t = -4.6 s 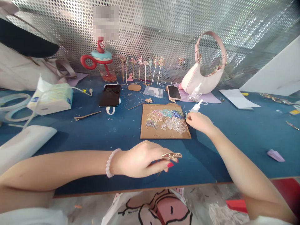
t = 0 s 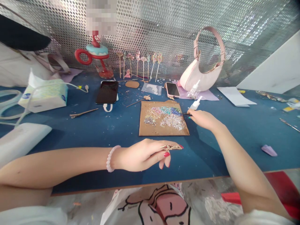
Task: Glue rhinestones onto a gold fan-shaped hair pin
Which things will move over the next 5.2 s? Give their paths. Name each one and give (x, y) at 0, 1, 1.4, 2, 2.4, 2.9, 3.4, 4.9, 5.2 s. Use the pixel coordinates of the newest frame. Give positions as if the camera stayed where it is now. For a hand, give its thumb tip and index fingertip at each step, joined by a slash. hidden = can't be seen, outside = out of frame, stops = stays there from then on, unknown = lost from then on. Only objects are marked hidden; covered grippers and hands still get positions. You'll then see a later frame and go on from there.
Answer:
right hand: (192, 117)/(189, 117) (181, 112)/(179, 112) (190, 116)/(190, 117) (189, 117)/(190, 120) (190, 117)/(188, 119) (182, 118)/(181, 120) (180, 119)/(179, 120) (180, 116)/(179, 118) (181, 113)/(180, 115)

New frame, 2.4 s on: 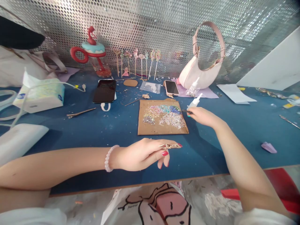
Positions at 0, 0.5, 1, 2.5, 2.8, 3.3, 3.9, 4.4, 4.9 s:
gold fan-shaped hair pin: (169, 146) (169, 147) (170, 146) (170, 147) (170, 147) (169, 138) (166, 134) (166, 145) (167, 153)
curved metal tweezers: (188, 112) (183, 114) (183, 114) (181, 111) (182, 109) (187, 103) (198, 126) (193, 133) (191, 138)
left hand: (165, 153)/(181, 147) (164, 153)/(181, 147) (164, 152)/(181, 146) (164, 153)/(181, 148) (164, 153)/(181, 148) (160, 144)/(177, 133) (161, 137)/(174, 130) (165, 147)/(171, 151) (166, 152)/(171, 159)
right hand: (189, 115)/(188, 117) (181, 117)/(181, 118) (179, 117)/(178, 118) (179, 114)/(178, 116) (180, 112)/(179, 113) (182, 108)/(176, 110) (184, 127)/(182, 121) (185, 143)/(180, 138) (184, 150)/(178, 145)

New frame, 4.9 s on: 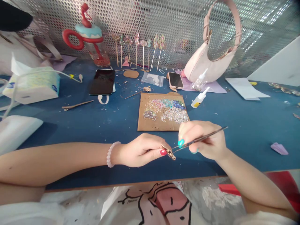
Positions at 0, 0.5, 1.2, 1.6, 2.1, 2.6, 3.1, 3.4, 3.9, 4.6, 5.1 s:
gold fan-shaped hair pin: (169, 153) (170, 156) (169, 150) (169, 146) (169, 145) (169, 144) (169, 145) (169, 147) (169, 148) (169, 147) (169, 151)
curved metal tweezers: (200, 139) (201, 141) (199, 137) (205, 140) (206, 140) (208, 145) (206, 140) (206, 140) (204, 139) (202, 137) (199, 137)
left hand: (168, 152)/(173, 160) (169, 155)/(174, 162) (168, 150)/(173, 155) (167, 148)/(174, 150) (168, 147)/(174, 149) (168, 145)/(174, 148) (167, 146)/(173, 150) (167, 146)/(173, 150) (167, 149)/(172, 152) (167, 148)/(173, 154) (168, 151)/(172, 156)
right hand: (189, 153)/(183, 146) (189, 154)/(186, 153) (188, 149)/(184, 145) (187, 148)/(185, 148) (188, 146)/(185, 148) (187, 149)/(185, 148) (189, 147)/(185, 147) (188, 148)/(185, 147) (187, 145)/(184, 148) stops

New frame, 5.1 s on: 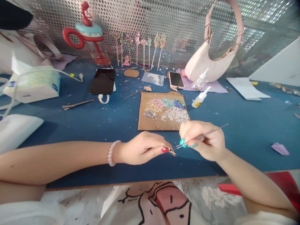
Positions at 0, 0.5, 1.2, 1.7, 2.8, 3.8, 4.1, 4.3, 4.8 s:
gold fan-shaped hair pin: (169, 150) (170, 154) (173, 158) (173, 159) (167, 127) (160, 136) (160, 137) (160, 137) (169, 134)
curved metal tweezers: (200, 137) (198, 137) (193, 120) (195, 102) (195, 121) (195, 142) (195, 143) (196, 143) (191, 127)
left hand: (168, 150)/(173, 155) (169, 156)/(174, 160) (172, 157)/(175, 163) (171, 157)/(175, 163) (164, 126)/(161, 138) (164, 136)/(149, 146) (164, 138)/(150, 147) (164, 139)/(149, 148) (169, 141)/(172, 149)
right hand: (188, 145)/(185, 146) (187, 146)/(184, 149) (183, 121)/(181, 128) (189, 108)/(186, 105) (192, 123)/(180, 123) (179, 149)/(174, 141) (179, 149)/(173, 140) (179, 150)/(174, 140) (177, 131)/(182, 130)

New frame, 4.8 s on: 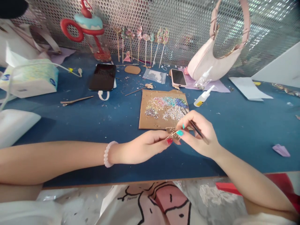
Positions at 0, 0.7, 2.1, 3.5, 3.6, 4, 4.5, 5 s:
gold fan-shaped hair pin: (172, 134) (176, 137) (155, 175) (169, 132) stops
curved metal tweezers: (195, 127) (201, 129) (181, 167) (193, 146) (191, 147) (187, 149) (188, 151) (186, 151)
left hand: (172, 141)/(175, 149) (168, 137)/(174, 144) (171, 117)/(175, 131) (171, 136)/(177, 136) (172, 137)/(179, 131) (168, 138)/(176, 125) (167, 140)/(177, 124) (164, 141)/(177, 125)
right hand: (180, 130)/(186, 130) (183, 131)/(192, 130) (168, 172)/(178, 180) (180, 140)/(175, 139) (181, 140)/(175, 142) (179, 143)/(174, 145) (181, 143)/(175, 147) (179, 145)/(176, 149)

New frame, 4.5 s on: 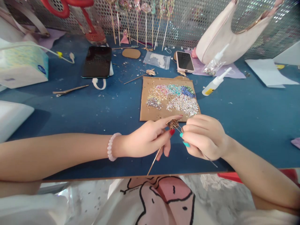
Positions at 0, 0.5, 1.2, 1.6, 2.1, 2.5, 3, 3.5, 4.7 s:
curved metal tweezers: (196, 147) (194, 147) (188, 143) (201, 149) (198, 150) (199, 147) (205, 147) (203, 148) (210, 138)
left hand: (171, 133)/(182, 116) (168, 135)/(183, 117) (180, 138)/(189, 135) (180, 131)/(189, 122) (178, 129)/(188, 120) (178, 131)/(188, 122) (177, 125)/(185, 129) (178, 127)/(187, 129) (180, 128)/(179, 135)
right hand: (188, 138)/(181, 143) (185, 140)/(181, 145) (182, 138)/(178, 144) (189, 142)/(184, 144) (188, 140)/(181, 143) (184, 140)/(179, 137) (182, 137)/(180, 134) (181, 136)/(178, 136) (188, 134)/(181, 131)

